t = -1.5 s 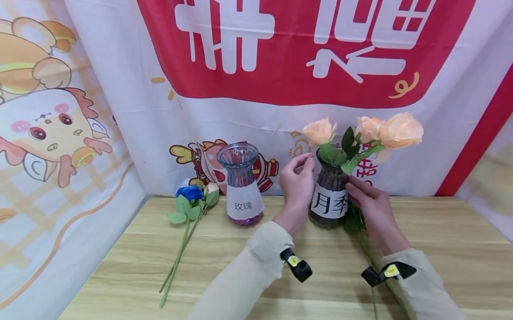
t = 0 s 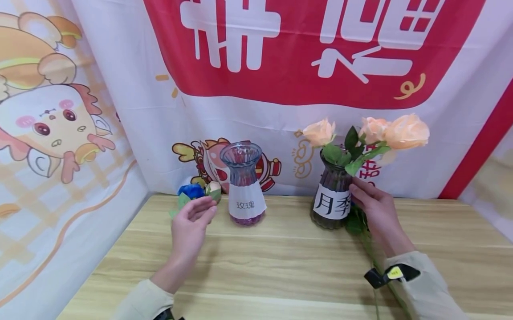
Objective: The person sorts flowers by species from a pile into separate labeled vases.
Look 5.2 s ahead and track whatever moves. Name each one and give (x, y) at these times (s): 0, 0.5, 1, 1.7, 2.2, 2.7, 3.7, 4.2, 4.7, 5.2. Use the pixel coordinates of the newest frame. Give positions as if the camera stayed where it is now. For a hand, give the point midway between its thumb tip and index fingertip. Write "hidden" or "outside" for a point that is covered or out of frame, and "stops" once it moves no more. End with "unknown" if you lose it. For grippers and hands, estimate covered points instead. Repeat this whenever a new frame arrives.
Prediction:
pale peach rose: (213, 190) (213, 190) (213, 190) (214, 198) (218, 199) (213, 189) (176, 173) (189, 174) (208, 168) (222, 152)
left hand: (211, 201) (196, 216) (191, 227) (196, 232) (196, 235) (198, 224) (217, 194) (241, 182) (263, 173) (278, 158)

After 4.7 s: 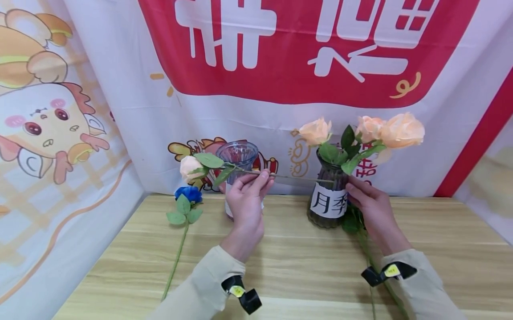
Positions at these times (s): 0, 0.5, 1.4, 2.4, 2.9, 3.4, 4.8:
pale peach rose: (204, 168) (218, 151) (235, 116) (290, 108) (324, 120) (326, 126) (326, 126)
left hand: (259, 173) (274, 158) (289, 141) (317, 150) (318, 152) (296, 159) (224, 149)

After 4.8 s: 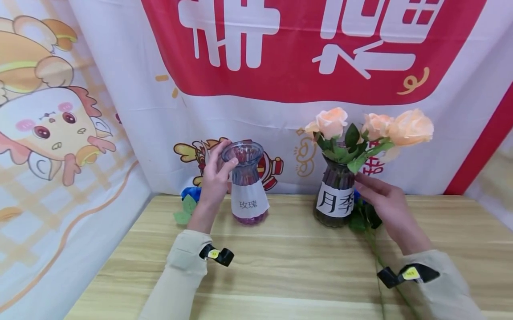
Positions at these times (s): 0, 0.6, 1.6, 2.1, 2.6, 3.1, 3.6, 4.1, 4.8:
dark blue rose: (372, 216) (372, 216) (380, 213) (380, 210) (416, 198) (439, 211) (431, 214) (425, 220) (408, 202)
right hand: (354, 177) (375, 210) (367, 240) (369, 235) (381, 211) (378, 207) (366, 205) (365, 196) (347, 173)

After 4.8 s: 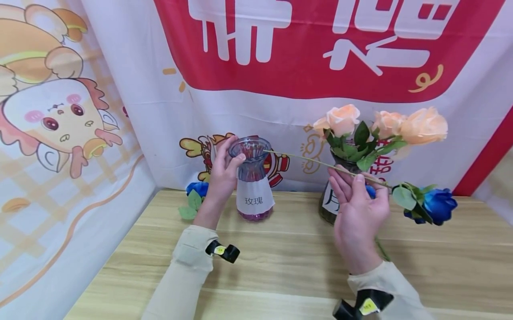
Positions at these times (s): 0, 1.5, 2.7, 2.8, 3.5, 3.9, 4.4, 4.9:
dark blue rose: (427, 203) (384, 156) (339, 153) (331, 152) (293, 111) (280, 126) stops
right hand: (356, 172) (314, 147) (275, 152) (270, 151) (260, 148) (271, 157) (296, 175) (320, 186)

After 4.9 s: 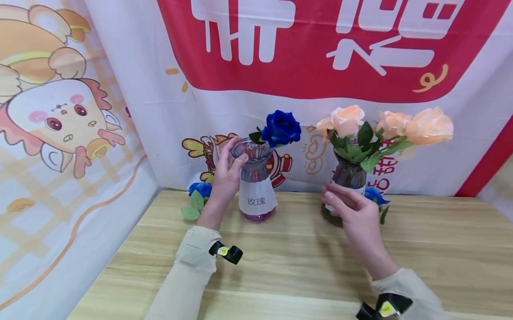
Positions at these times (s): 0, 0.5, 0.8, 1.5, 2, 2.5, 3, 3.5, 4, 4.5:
bright blue rose: (375, 196) (375, 196) (375, 196) (375, 196) (375, 196) (376, 204) (376, 199) (435, 203) (473, 230) (457, 229)
right hand: (323, 186) (354, 195) (374, 203) (383, 232) (382, 244) (384, 254) (383, 248) (382, 228) (371, 200) (355, 186)

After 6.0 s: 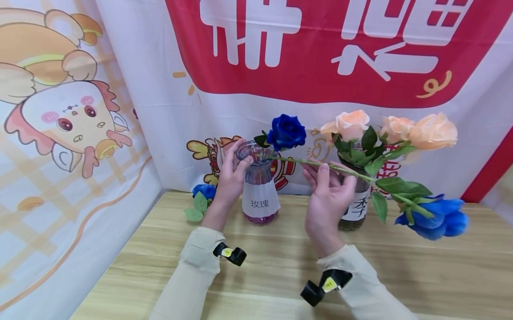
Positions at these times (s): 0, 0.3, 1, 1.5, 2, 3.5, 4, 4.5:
bright blue rose: (425, 212) (421, 206) (408, 179) (399, 168) (354, 156) (299, 120) stops
left hand: (243, 147) (244, 147) (244, 147) (244, 147) (244, 147) (244, 147) (244, 147) (224, 146)
right hand: (324, 162) (314, 157) (295, 150) (287, 149) (268, 153) (278, 167) (272, 182) (270, 183)

